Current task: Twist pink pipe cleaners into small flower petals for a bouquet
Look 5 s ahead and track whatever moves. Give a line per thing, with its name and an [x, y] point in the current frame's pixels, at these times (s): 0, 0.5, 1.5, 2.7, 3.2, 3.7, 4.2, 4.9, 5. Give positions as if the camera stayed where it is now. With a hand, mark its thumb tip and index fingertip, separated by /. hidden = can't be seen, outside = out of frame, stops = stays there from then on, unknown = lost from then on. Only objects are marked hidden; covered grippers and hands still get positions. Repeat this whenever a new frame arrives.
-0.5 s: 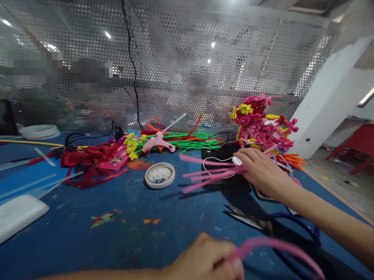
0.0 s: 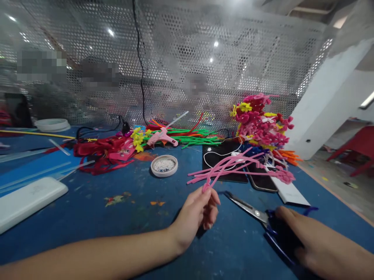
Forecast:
blue-handled scissors: [270, 222] [295, 242] [263, 245] [259, 243] stops
bent pink pipe cleaner: [225, 166] [227, 176] [254, 199] stops
left hand: [211, 187]/[217, 204] [219, 207]/[222, 229] [237, 236]/[229, 266] [269, 276]/outside [258, 274]/outside [249, 276]/outside [260, 273]/outside [268, 273]/outside [266, 271]/outside
right hand: [300, 245]/[273, 223] [290, 270]/[279, 240] [255, 254]/[268, 255] [281, 182]/[290, 182] [261, 169]/[258, 170] [283, 161]/[280, 159] [274, 171]/[272, 167] [298, 176]/[290, 172] [300, 185]/[291, 175]

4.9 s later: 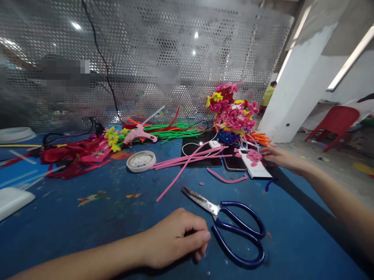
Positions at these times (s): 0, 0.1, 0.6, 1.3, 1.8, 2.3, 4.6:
cluster of small pink pipe cleaner flowers: [254, 157] [254, 157] [254, 157] [238, 154] [239, 160] stops
left hand: [215, 235]/[203, 260] [214, 234]/[203, 260] [215, 234]/[205, 259] [215, 234]/[205, 259] [216, 235]/[204, 260] [216, 235]/[206, 261] [193, 201]/[201, 189]
right hand: [263, 156]/[258, 153] [265, 164]/[259, 156] [260, 153]/[260, 149] [233, 156]/[229, 151] [257, 149]/[254, 150] [260, 151]/[262, 155] [229, 184]/[231, 187]

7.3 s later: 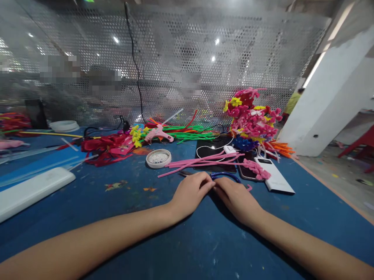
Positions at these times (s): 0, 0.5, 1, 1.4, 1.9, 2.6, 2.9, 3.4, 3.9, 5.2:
bent pink pipe cleaner: [231, 185] [231, 186] [228, 186] [224, 190] [219, 195] [216, 194] [216, 193] [216, 194] [216, 195] [220, 196]
bunch of green pipe cleaners: [192, 133] [192, 133] [192, 133] [192, 133] [188, 136] [188, 136] [189, 137] [191, 138] [193, 136] [208, 124]
left hand: [215, 184]/[212, 189] [212, 183]/[217, 184] [212, 185]/[217, 188] [207, 181]/[209, 182] [203, 190]/[207, 186] [205, 193]/[205, 189] stops
right hand: [216, 188]/[215, 191] [219, 183]/[216, 187] [219, 184]/[215, 185] [213, 171]/[204, 157] [186, 140]/[185, 135] [183, 141]/[182, 137] [185, 140]/[185, 136] [188, 141]/[187, 138] [189, 138]/[189, 136] [195, 120]/[195, 119]

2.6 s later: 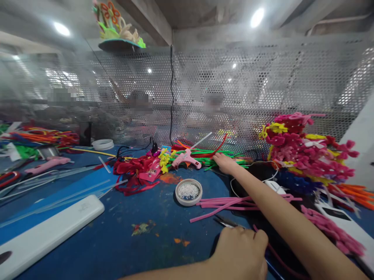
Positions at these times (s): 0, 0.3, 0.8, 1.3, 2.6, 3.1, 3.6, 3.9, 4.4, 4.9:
bent pink pipe cleaner: [282, 263] [281, 261] [282, 263] [282, 264] [289, 269] [288, 268] [291, 273] stops
bunch of green pipe cleaners: [219, 160] [220, 161] [222, 162] [226, 160] [245, 149] [239, 147] [263, 158] [272, 170] [334, 246] [317, 225]
left hand: [262, 257]/[260, 248] [260, 257]/[259, 246] [262, 257]/[260, 247] [261, 258]/[259, 247] [260, 258]/[259, 245] [260, 258]/[261, 247] [258, 218]/[261, 226] [243, 199]/[251, 212] [229, 189]/[233, 205] [231, 191]/[237, 205]
right hand: [214, 166]/[213, 160] [217, 165]/[216, 159] [219, 166]/[218, 161] [222, 163]/[221, 159] [231, 144]/[229, 142] [226, 143]/[226, 141] [248, 158]/[245, 158] [259, 172]/[256, 172] [308, 234]/[297, 231] [301, 216]/[279, 207]

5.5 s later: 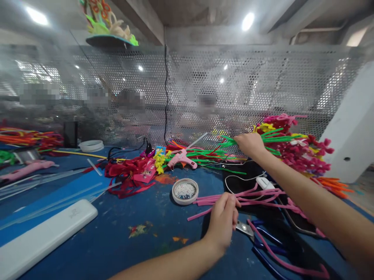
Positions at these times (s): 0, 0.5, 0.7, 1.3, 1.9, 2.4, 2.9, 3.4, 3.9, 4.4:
bunch of green pipe cleaners: [254, 142] [236, 160] [236, 163] [230, 152] [227, 157] [225, 157] [225, 158] [235, 138] [277, 226] [264, 230]
left hand: [234, 193]/[238, 207] [236, 194]/[239, 207] [236, 195]/[240, 208] [238, 200]/[241, 211] [238, 202]/[243, 213] [239, 203]/[244, 214] [239, 203]/[244, 214] [239, 201]/[244, 213] [239, 192]/[249, 203] [263, 213]/[261, 212]
right hand: [236, 146]/[238, 142] [222, 160]/[222, 155] [224, 169]/[223, 163] [224, 156]/[225, 154] [218, 160]/[219, 156] [217, 160]/[217, 155] [216, 160]/[216, 157] [226, 129]/[225, 141] [253, 169]/[265, 193] [258, 202]/[256, 210]

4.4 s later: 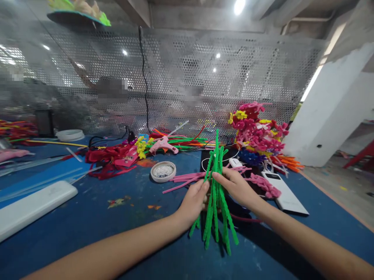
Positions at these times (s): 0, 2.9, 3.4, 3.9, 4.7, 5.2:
bent pink pipe cleaner: [241, 219] [241, 219] [241, 219] [241, 219] [236, 204] [236, 182]
bunch of green pipe cleaners: [215, 194] [205, 157] stops
left hand: [215, 182]/[218, 183] [221, 142]/[221, 145] [207, 147]/[206, 146] [216, 161]/[220, 159] [228, 200]/[234, 202] [223, 186]/[222, 180]

